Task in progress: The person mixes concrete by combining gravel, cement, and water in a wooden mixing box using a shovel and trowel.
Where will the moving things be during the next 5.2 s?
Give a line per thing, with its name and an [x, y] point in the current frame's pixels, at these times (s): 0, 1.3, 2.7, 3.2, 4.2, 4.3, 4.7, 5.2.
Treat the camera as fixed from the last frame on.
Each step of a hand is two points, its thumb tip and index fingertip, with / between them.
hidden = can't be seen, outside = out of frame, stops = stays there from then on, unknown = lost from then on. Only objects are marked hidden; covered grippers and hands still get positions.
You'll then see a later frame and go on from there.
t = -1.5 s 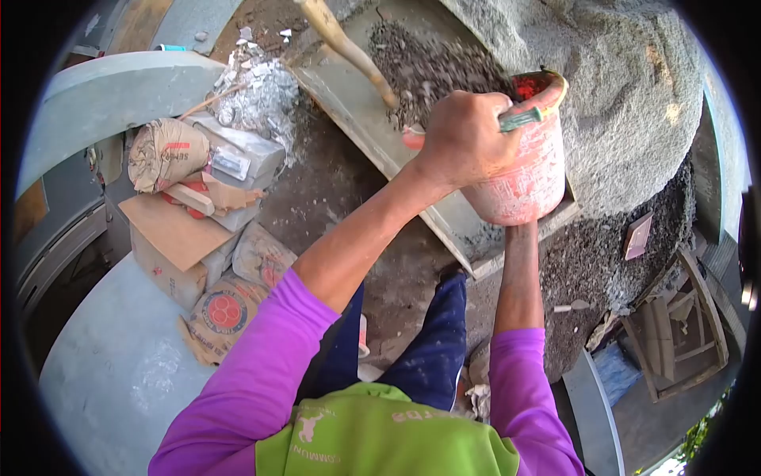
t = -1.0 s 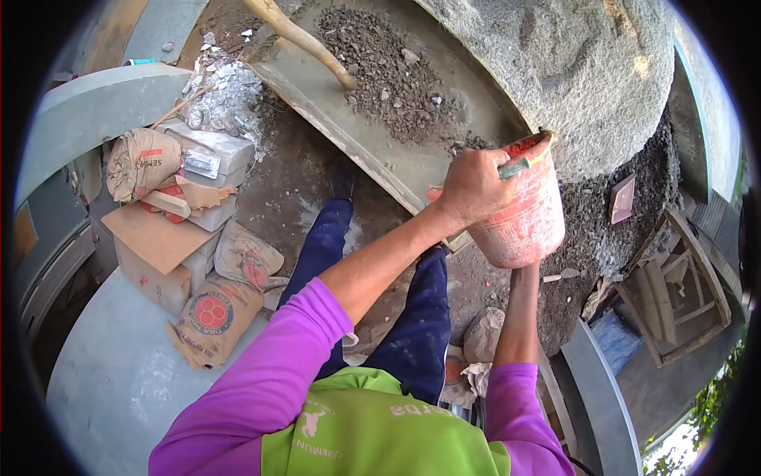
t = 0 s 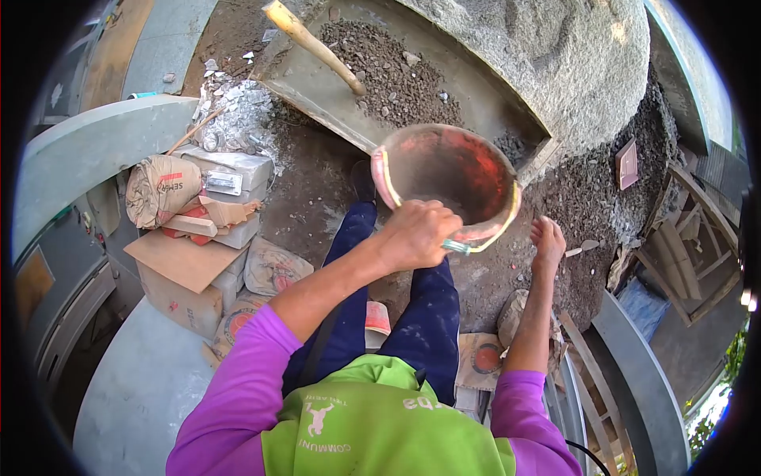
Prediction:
red plastic bucket with yellow handle: [446, 184] [275, 209] [613, 321] [620, 289] [620, 262] [619, 267] [607, 285] [603, 286]
metal trowel with wooden handle: [583, 248] [583, 248] [583, 248] [583, 248] [585, 249] [588, 263] [601, 316] [592, 297]
small pale stone: [411, 58] [433, 76] hidden hidden hidden hidden hidden hidden
left hand: [443, 239]/[445, 231] [262, 248]/[261, 235] [610, 343]/[612, 344] [632, 273]/[623, 267] [627, 259]/[624, 258] [625, 262]/[622, 262] [611, 281]/[608, 278] [606, 285]/[604, 284]
right hand: [545, 219]/[539, 217] [436, 83]/[434, 85] [598, 324]/[583, 325] [606, 311]/[599, 309] [579, 252]/[576, 253] [584, 267]/[579, 269] [595, 321]/[595, 323] [585, 305]/[585, 307]

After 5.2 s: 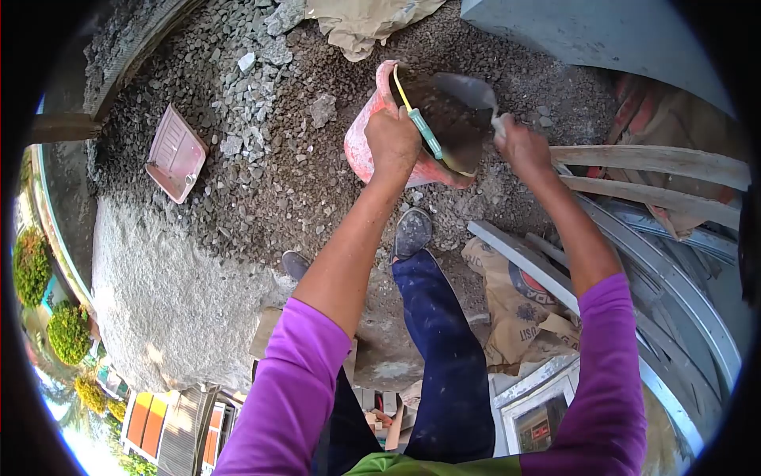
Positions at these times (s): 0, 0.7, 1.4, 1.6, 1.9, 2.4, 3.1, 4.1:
red plastic bucket with yellow handle: [410, 131] [386, 150] [363, 142] [362, 144] [366, 148] [363, 153] [357, 146] [369, 148]
metal trowel with wooden handle: [478, 98] [540, 94] [476, 33] [450, 53] [425, 154] [459, 114] [421, 100] [466, 126]
left hand: [405, 110]/[403, 122] [351, 160]/[357, 170] [360, 126]/[359, 142] [362, 126]/[362, 142] [365, 130]/[363, 147] [377, 133]/[377, 156] [359, 122]/[369, 149] [367, 147]/[362, 148]
right hand: [499, 138]/[510, 127] [532, 135]/[546, 131] [481, 65]/[489, 58] [448, 77]/[456, 68] [437, 162]/[440, 152] [458, 156]/[468, 146] [442, 122]/[441, 113] [469, 174]/[481, 165]

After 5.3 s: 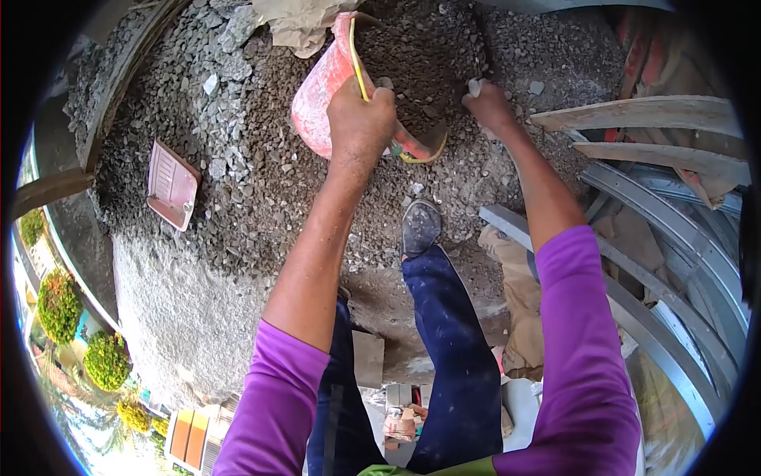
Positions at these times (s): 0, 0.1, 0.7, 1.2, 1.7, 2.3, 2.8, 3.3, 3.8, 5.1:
red plastic bucket with yellow handle: [366, 89] [365, 97] [368, 110] [357, 155] [346, 152] [323, 178] [312, 188] [327, 179] [362, 316] [382, 441]
metal trowel with wooden handle: [474, 81] [459, 98] [463, 53] [506, 75] [454, 90] [451, 134] [444, 155] [410, 99] [389, 245] [336, 235]
left hand: [380, 90]/[374, 100] [379, 107]/[376, 115] [382, 119]/[379, 126] [330, 198]/[332, 206] [326, 189]/[328, 192] [283, 231]/[291, 233] [297, 234]/[298, 236] [304, 224]/[305, 223] [360, 346]/[358, 343] outside
right hand: [463, 96]/[473, 92] [455, 117]/[465, 108] [459, 90]/[466, 83] [498, 118]/[508, 111] [460, 151]/[471, 142] [455, 189]/[463, 186] [433, 215]/[445, 213] [382, 144]/[395, 142] [394, 294]/[400, 289] [384, 373]/[390, 365]

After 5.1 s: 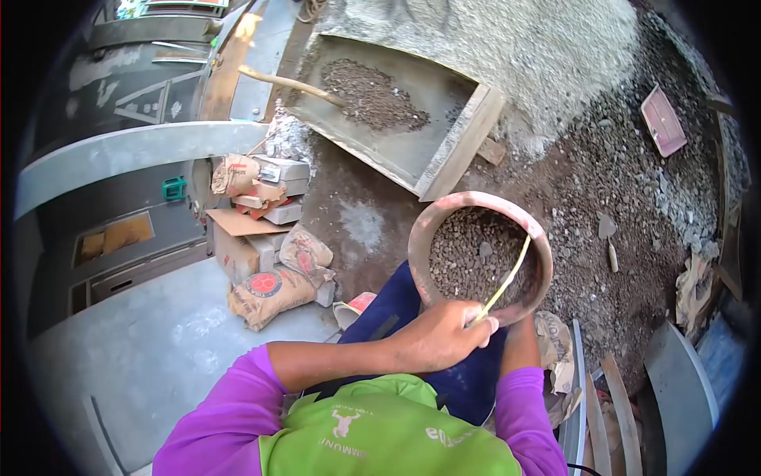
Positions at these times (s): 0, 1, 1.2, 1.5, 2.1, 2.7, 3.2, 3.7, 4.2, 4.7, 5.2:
red plastic bucket with yellow handle: [479, 258] [421, 181] [424, 181] [410, 157] [376, 138] [356, 131] [305, 106] [316, 87] [317, 93] [322, 74] [368, 77]
left hand: [493, 324]/[476, 340] [397, 184]/[398, 175] [399, 192]/[405, 180] [384, 137]/[382, 136] [352, 125]/[351, 123] [313, 114]/[315, 114] [276, 105]/[276, 105] [280, 77]/[285, 80] [289, 90]/[297, 89] [281, 89]/[291, 88] [315, 80]/[323, 80]
right hand: [526, 253]/[515, 251] [481, 200]/[470, 202] [475, 197]/[463, 194] [443, 168]/[436, 162] [401, 145]/[400, 140] [408, 128]/[407, 128] [342, 105]/[342, 106] [355, 69]/[362, 79] [348, 63]/[365, 73] [452, 177]/[466, 184] [458, 251]/[468, 255]

